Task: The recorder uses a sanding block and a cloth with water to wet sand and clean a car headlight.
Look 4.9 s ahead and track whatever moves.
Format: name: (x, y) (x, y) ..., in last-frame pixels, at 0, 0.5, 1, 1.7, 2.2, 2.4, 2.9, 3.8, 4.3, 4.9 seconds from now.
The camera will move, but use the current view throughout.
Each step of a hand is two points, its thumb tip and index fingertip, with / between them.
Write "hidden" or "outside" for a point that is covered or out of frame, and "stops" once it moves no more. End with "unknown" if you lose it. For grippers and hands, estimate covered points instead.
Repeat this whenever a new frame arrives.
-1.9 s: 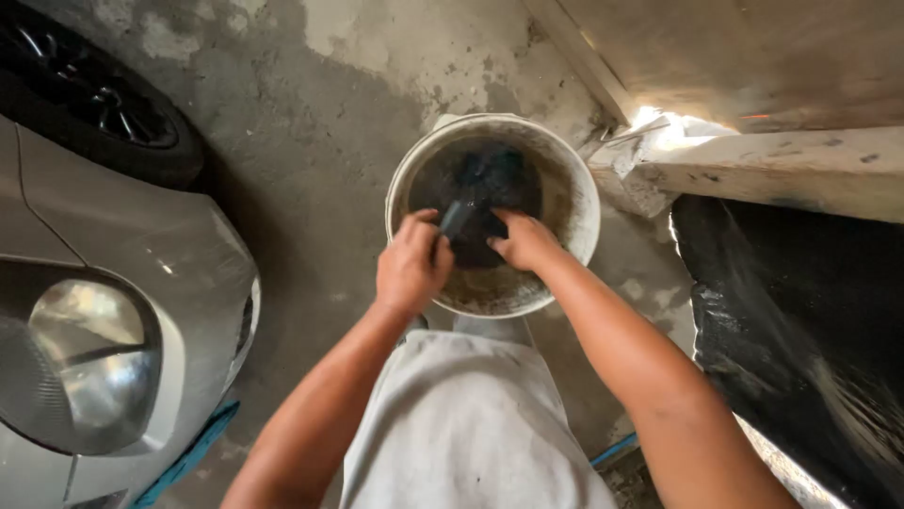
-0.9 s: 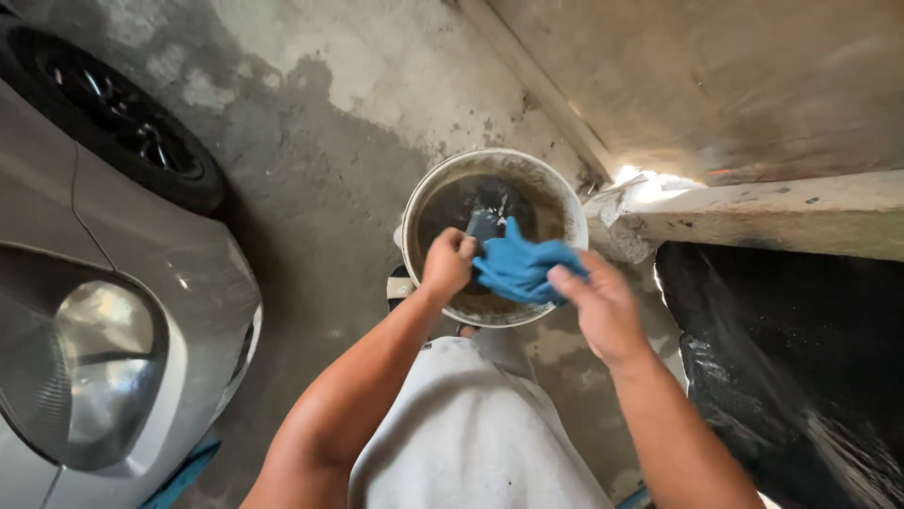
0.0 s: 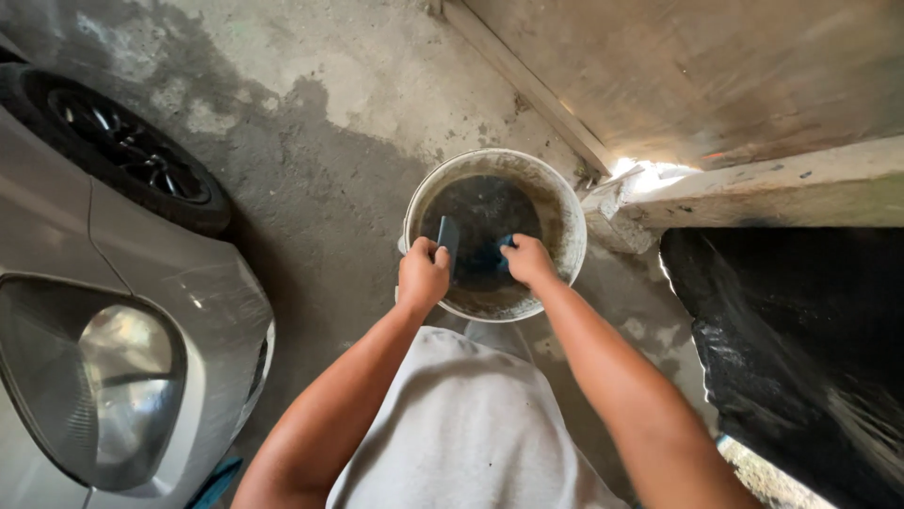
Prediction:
dark grey sanding block: (448, 238) (469, 230) (494, 221) (514, 259) (419, 349) (343, 417) outside outside outside outside
small blue cloth: (506, 250) (512, 232) (508, 229) (524, 233) (376, 340) (290, 415) outside outside outside outside
left hand: (444, 247)/(436, 252) (503, 240)/(504, 231) (498, 246)/(488, 244) (516, 260)/(511, 264) (395, 338)/(388, 328) (315, 411)/(307, 402) outside outside outside outside
right hand: (504, 246)/(509, 247) (547, 215)/(535, 208) (516, 207)/(510, 208) (503, 227)/(514, 233) (371, 348)/(351, 315) (291, 424)/(255, 392) outside outside outside outside

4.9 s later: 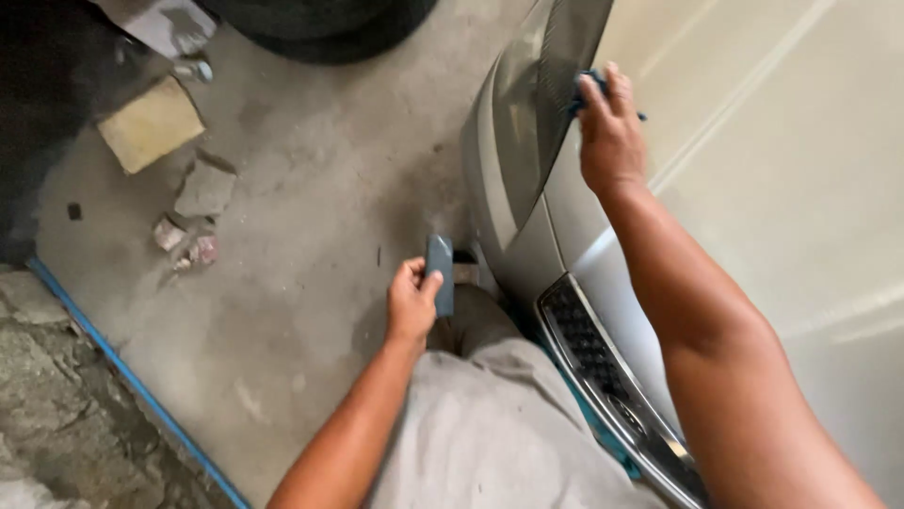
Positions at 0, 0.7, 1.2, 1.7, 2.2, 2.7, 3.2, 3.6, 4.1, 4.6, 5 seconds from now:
dark grey sanding block: (441, 274) (420, 154) (442, 72) hidden hidden hidden hidden hidden hidden (549, 96) (541, 1)
small blue cloth: (593, 93) (547, 2) (526, 84) outside outside stops
left hand: (439, 273)/(433, 263) (419, 142)/(421, 131) (439, 71)/(447, 57) (582, 43)/outside (605, 14)/outside (604, 13)/outside (631, 7)/outside (603, 70)/(593, 29) (581, 108)/(574, 63) (564, 142)/(552, 95) (566, 43)/(539, 14)
right hand: (591, 100)/(592, 65) (537, 28)/outside (546, 122)/(535, 83) outside outside outside outside outside outside outside outside

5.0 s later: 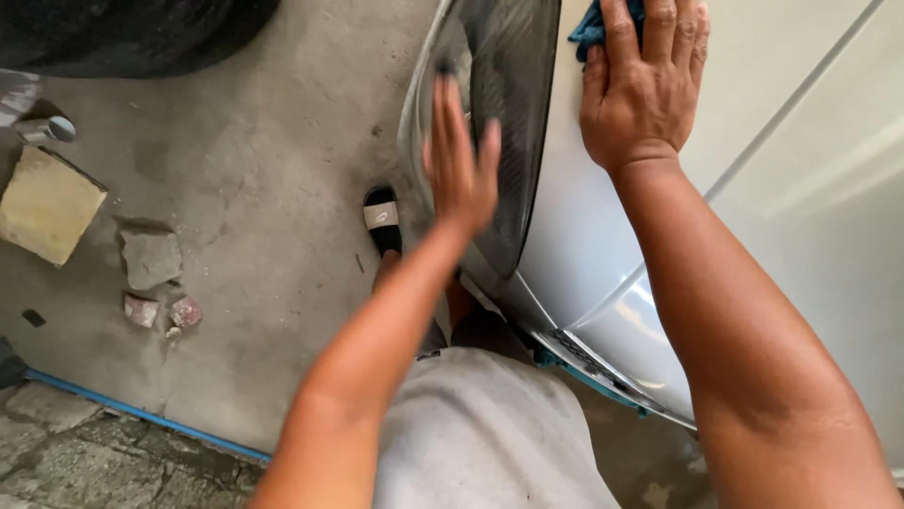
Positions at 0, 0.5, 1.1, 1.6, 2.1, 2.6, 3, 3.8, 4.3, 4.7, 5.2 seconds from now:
dark grey sanding block: (446, 71) (447, 29) (442, 36) (438, 40) (442, 41) (431, 189) (334, 212) (386, 197) (512, 216) hidden hidden
small blue cloth: (597, 24) (595, 30) (600, 22) (595, 20) (593, 23) outside hidden hidden (633, 52) (627, 58) (617, 65)
left hand: (495, 127)/(449, 80) (492, 76)/(442, 32) (470, 139)/(429, 113) (478, 83)/(434, 47) (471, 92)/(435, 62) (432, 203)/(422, 176) (334, 222)/(324, 199) (392, 216)/(378, 188) (531, 273)/(507, 224) (569, 158)/(527, 91) (571, 108)/(525, 43)
right hand: (603, 55)/outside (595, 56)/(608, 5) (594, 50)/outside (590, 63)/(596, 9) (588, 70)/(596, 15) (472, 18)/outside (457, 242)/(453, 218) (514, 241)/(477, 207) (614, 97)/(631, 38) stops

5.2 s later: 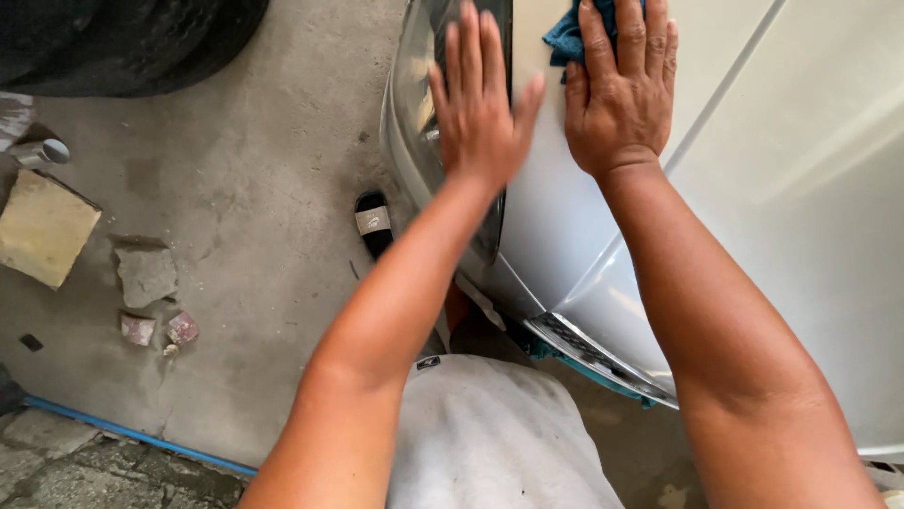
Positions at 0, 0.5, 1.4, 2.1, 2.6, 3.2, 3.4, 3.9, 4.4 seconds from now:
small blue cloth: (576, 31) (577, 33) (591, 15) (593, 18) (591, 30) (589, 23) stops
left hand: (537, 79)/(486, 17) (540, 55)/outside (531, 181)/(493, 123) (523, 22)/outside (537, 50)/outside outside (501, 45)/outside outside outside

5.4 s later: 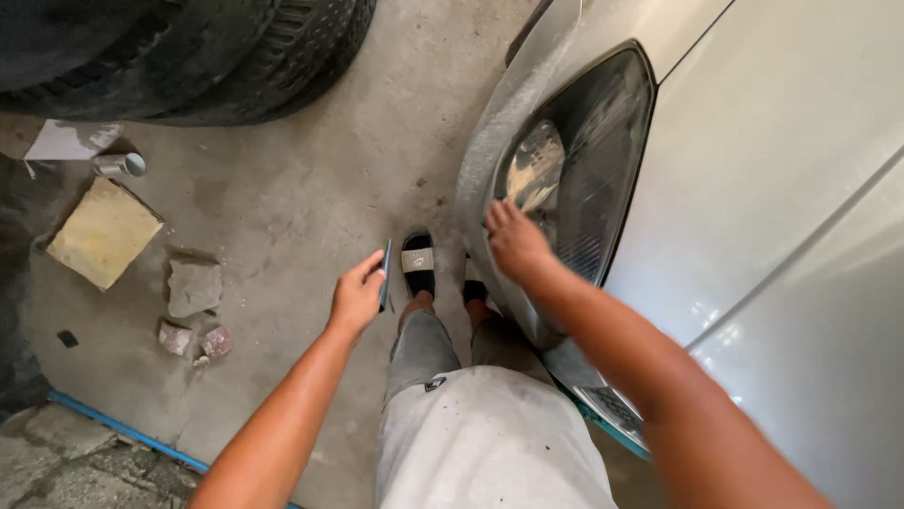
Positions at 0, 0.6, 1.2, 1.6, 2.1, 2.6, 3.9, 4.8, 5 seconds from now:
dark grey sanding block: (386, 274) (471, 213) hidden hidden hidden hidden hidden (565, 100) (556, 128)
small blue cloth: hidden (545, 291) (683, 195) (681, 194) (683, 194) (681, 199) (683, 199) (686, 202) (682, 206)
left hand: (383, 272)/(383, 252) (469, 230)/(465, 204) (603, 254)/(588, 209) (637, 239)/(610, 188) (635, 220)/(609, 174) (628, 226)/(611, 179) (625, 266)/(617, 216) (587, 142)/(554, 100) (549, 217)/(512, 186)
right hand: (497, 248)/(497, 230) (546, 324)/(531, 293) (659, 231)/(677, 193) (663, 225)/(679, 188) (661, 226)/(679, 189) (664, 231)/(679, 194) stops

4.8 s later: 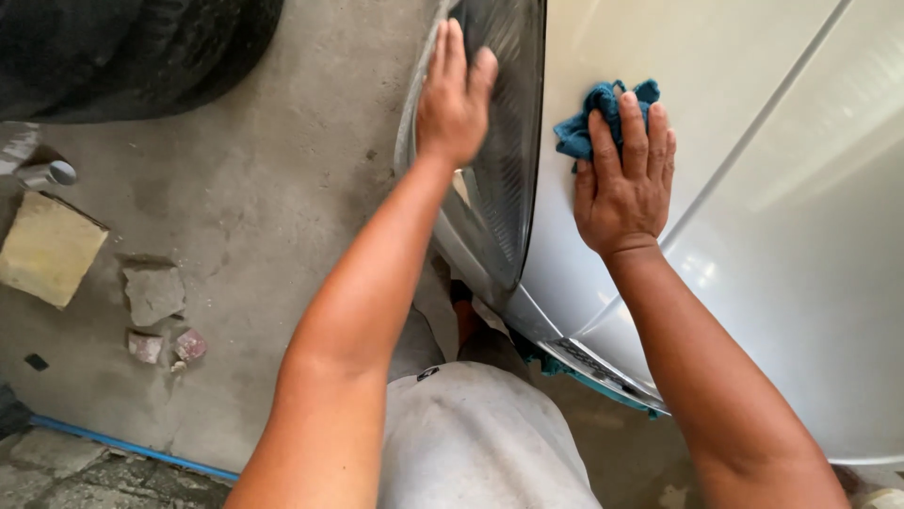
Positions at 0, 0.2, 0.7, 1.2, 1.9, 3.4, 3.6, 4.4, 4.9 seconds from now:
dark grey sanding block: (456, 17) (451, 52) (440, 133) (446, 170) (474, 236) (372, 232) (386, 235) (528, 314) outside
small blue cloth: (599, 116) (594, 122) (596, 108) (583, 112) (593, 108) (482, 257) (472, 176) (539, 345) outside
left hand: (489, 64)/(447, 19) (462, 157)/(423, 130) (506, 177)/(440, 149) (495, 207)/(446, 186) (516, 245)/(472, 237) (367, 236)/(370, 214) (380, 243)/(386, 219) (500, 310)/(539, 290) outside/(688, 508)
right hand: (582, 160)/(593, 114) (582, 158)/(592, 113) (581, 152)/(591, 104) (579, 150)/(587, 101) (581, 147)/(593, 97) (495, 302)/(493, 281) (502, 220)/(473, 189) (551, 330)/(536, 314) outside

